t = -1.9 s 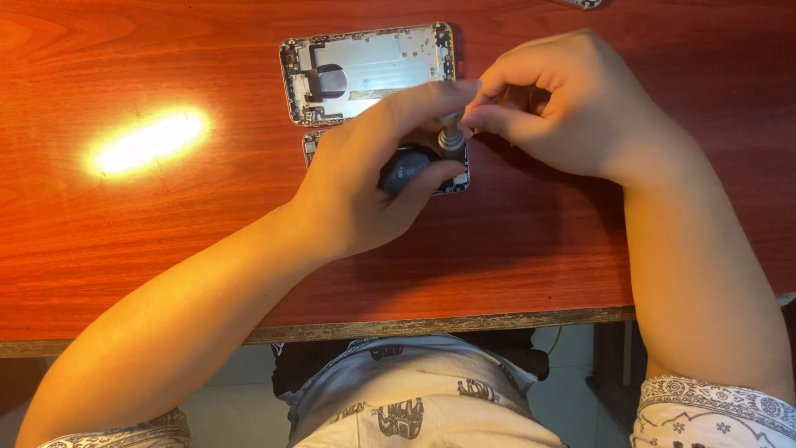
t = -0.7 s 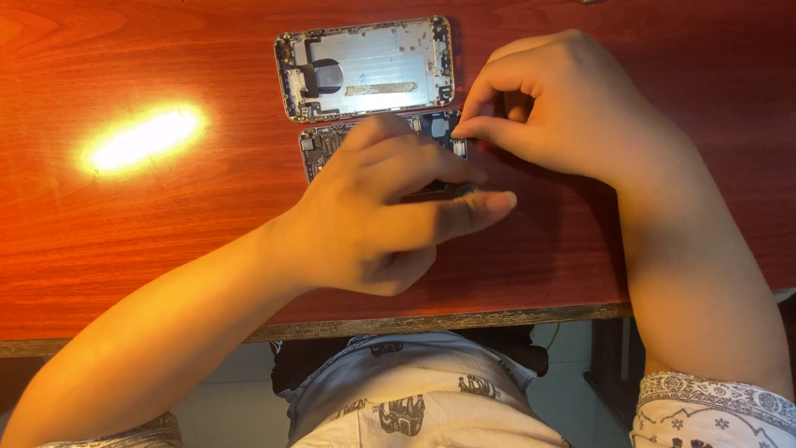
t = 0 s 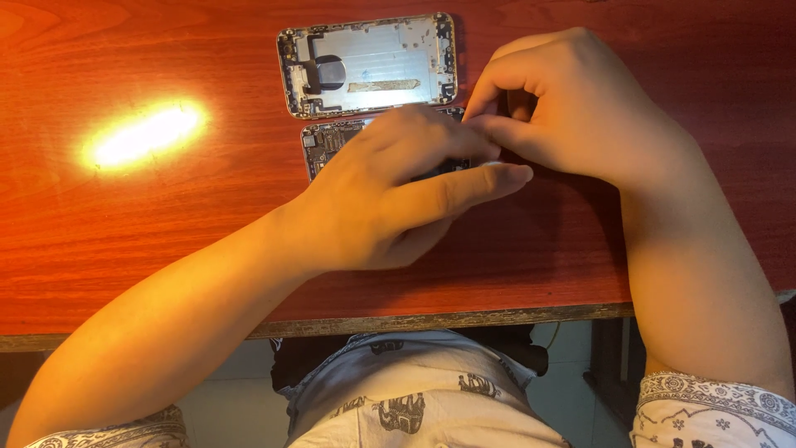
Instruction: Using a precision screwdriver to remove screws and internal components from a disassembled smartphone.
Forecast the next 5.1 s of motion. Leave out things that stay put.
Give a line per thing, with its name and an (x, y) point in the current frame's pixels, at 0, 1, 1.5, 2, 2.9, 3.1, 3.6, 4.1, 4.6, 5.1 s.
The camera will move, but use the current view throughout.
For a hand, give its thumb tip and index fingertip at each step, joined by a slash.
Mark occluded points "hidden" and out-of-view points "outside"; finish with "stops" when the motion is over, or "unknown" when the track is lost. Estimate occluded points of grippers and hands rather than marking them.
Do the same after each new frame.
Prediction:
metal precision screwdriver: hidden (411, 88) (411, 92) (407, 91) (464, 149) (468, 147) (464, 145) (460, 143) (457, 133) (457, 135)
left hand: (461, 167)/(515, 172) (433, 120)/(377, 21) (431, 129)/(375, 41) (427, 123)/(378, 33) (399, 168)/(505, 156) (404, 176)/(506, 155) (433, 140)/(499, 128) (445, 139)/(487, 111) (447, 136)/(476, 96) (445, 138)/(483, 98)
right hand: (476, 131)/(478, 127) (454, 147)/(465, 143) (455, 143)/(463, 139) (457, 134)/(472, 133) (465, 127)/(483, 127) (465, 125)/(492, 123) (475, 125)/(493, 126) (478, 117)/(493, 127) (466, 110)/(509, 122) (465, 108)/(517, 122)

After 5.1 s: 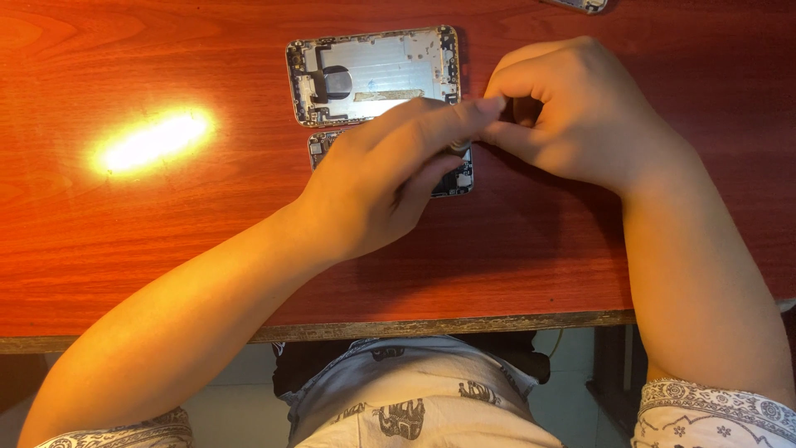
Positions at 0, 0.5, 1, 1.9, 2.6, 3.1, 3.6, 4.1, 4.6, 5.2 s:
metal precision screwdriver: (459, 144) (457, 137) (457, 137) (459, 138) (437, 113) (426, 108) (444, 140) (460, 163) (472, 168) (478, 179)
left hand: (447, 147)/(484, 109) (448, 143)/(481, 101) (432, 153)/(504, 137) (447, 145)/(483, 101) (437, 132)/(430, 69) (432, 136)/(407, 60) (440, 156)/(454, 99) (460, 177)/(482, 133) (448, 174)/(487, 169) (418, 184)/(503, 193)
right hand: (467, 118)/(517, 132) (470, 129)/(515, 130) (472, 133)/(482, 138) (472, 119)/(515, 128) (455, 153)/(465, 144) (453, 148)/(463, 138) (461, 120)/(469, 126) (462, 133)/(481, 139) (468, 142)/(484, 141) (481, 139)/(483, 141)

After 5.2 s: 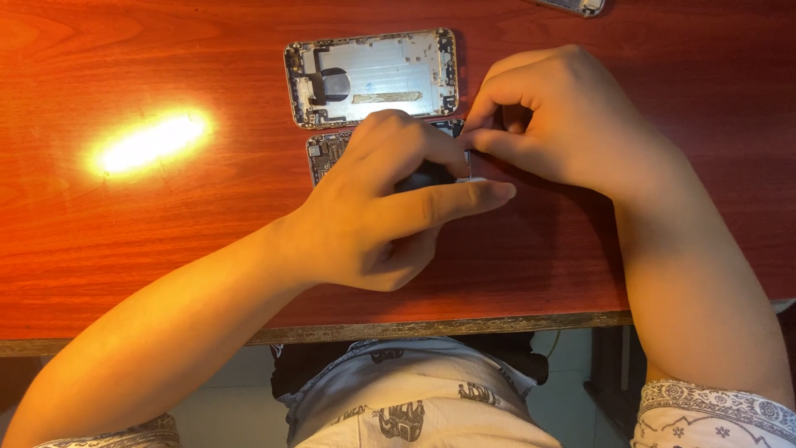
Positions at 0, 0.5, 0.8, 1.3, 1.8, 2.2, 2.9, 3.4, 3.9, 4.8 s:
metal precision screwdriver: (475, 180) (460, 163) (452, 153) (439, 137) (456, 154) (451, 149) (454, 155) (454, 157) (455, 156) (415, 115)
left hand: (416, 185)/(500, 194) (458, 186)/(501, 175) (462, 188)/(496, 165) (445, 169)/(449, 92) (451, 182)/(476, 119) (450, 179)/(460, 107) (449, 182)/(476, 120) (449, 183)/(474, 125) (451, 182)/(475, 123) (432, 149)/(395, 63)
right hand: (479, 140)/(480, 142) (459, 142)/(474, 145) (461, 141)/(477, 146) (456, 140)/(475, 139) (476, 134)/(517, 136) (467, 140)/(478, 140) (477, 136)/(518, 136) (471, 132)/(501, 142) (474, 134)/(512, 140) (456, 150)/(468, 147)

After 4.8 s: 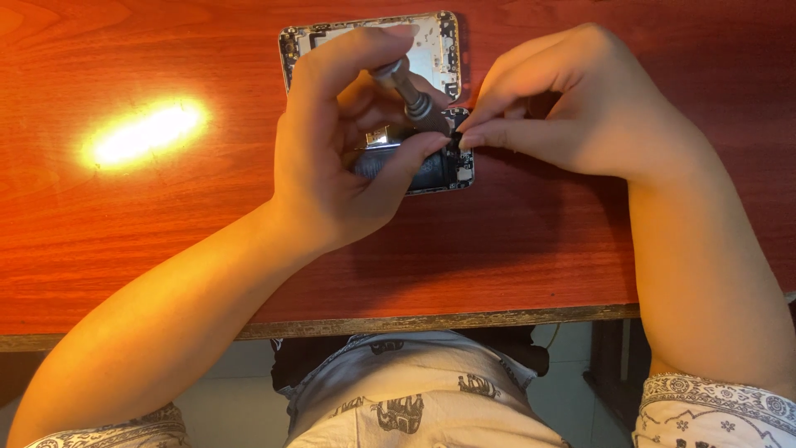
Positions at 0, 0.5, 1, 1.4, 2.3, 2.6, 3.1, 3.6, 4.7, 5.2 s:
metal precision screwdriver: (418, 105) (381, 65) hidden hidden outside outside outside outside (355, 5) (463, 84)
left hand: (435, 140)/(397, 48) (416, 103)/(320, 8) outside outside (349, 6)/outside (359, 21)/outside (358, 19)/outside (360, 15)/outside (381, 34)/outside (472, 114)/(473, 23)
right hand: (460, 141)/(473, 138) (461, 138)/(476, 134) (440, 70)/(454, 77) (377, 40)/(396, 46) outside (428, 22)/(447, 31) (411, 79)/(415, 60) (385, 76)/(403, 63) (417, 75)/(426, 32) (479, 90)/(514, 100)

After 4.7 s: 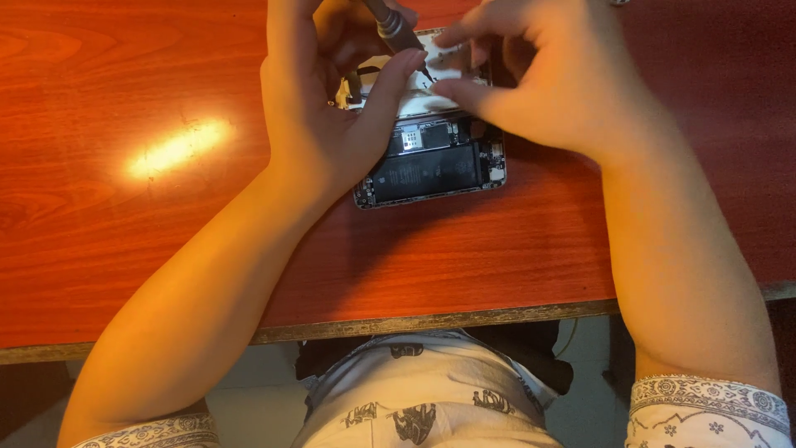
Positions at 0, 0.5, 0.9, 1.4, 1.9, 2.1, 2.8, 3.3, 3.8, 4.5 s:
metal precision screwdriver: (394, 27) (492, 94) (494, 97) (511, 138) (530, 139) (538, 140) (551, 150) (543, 143) (539, 149) hidden
left hand: (415, 51)/outside (499, 121)/(502, 38) (503, 124)/(509, 41) (536, 135)/(557, 99) (554, 129)/(569, 132) (528, 107)/(566, 127) (554, 120)/(572, 142) (530, 113)/(567, 136) (532, 117)/(563, 144) (538, 138)/(570, 127)
right hand: (443, 86)/(452, 46) (500, 98)/(535, 106) (506, 110)/(531, 107) (517, 114)/(549, 116) (535, 119)/(566, 114) (533, 116)/(558, 112) (535, 127)/(573, 107) (536, 119)/(563, 106) (539, 118)/(561, 107) (536, 108)/(568, 102)

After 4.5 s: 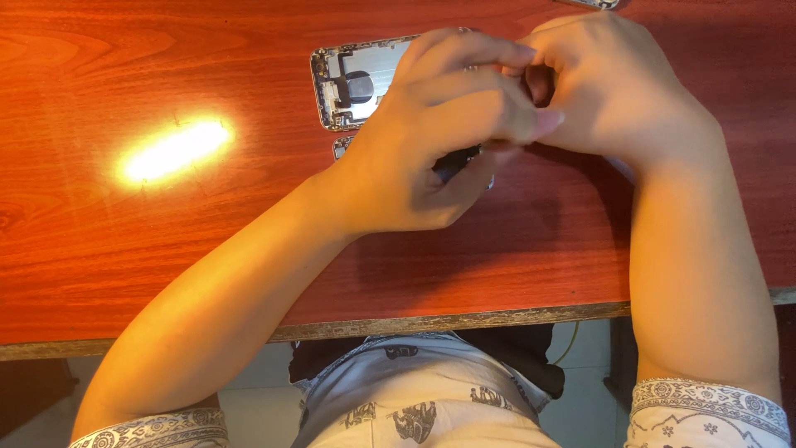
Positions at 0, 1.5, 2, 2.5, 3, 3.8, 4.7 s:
metal precision screwdriver: hidden (430, 32) (434, 36) (450, 77) (458, 83) (485, 110) hidden
left hand: (520, 142)/(549, 131) (447, 56)/outside (451, 61)/outside (472, 116)/(455, 14) (477, 119)/(464, 20) (493, 147)/(503, 59) (505, 132)/(521, 158)
right hand: (523, 111)/(555, 106) (439, 92)/(452, 74) (445, 89)/(455, 79) (467, 124)/(511, 108) (481, 119)/(515, 109) (502, 106)/(516, 102) (503, 116)/(513, 110)

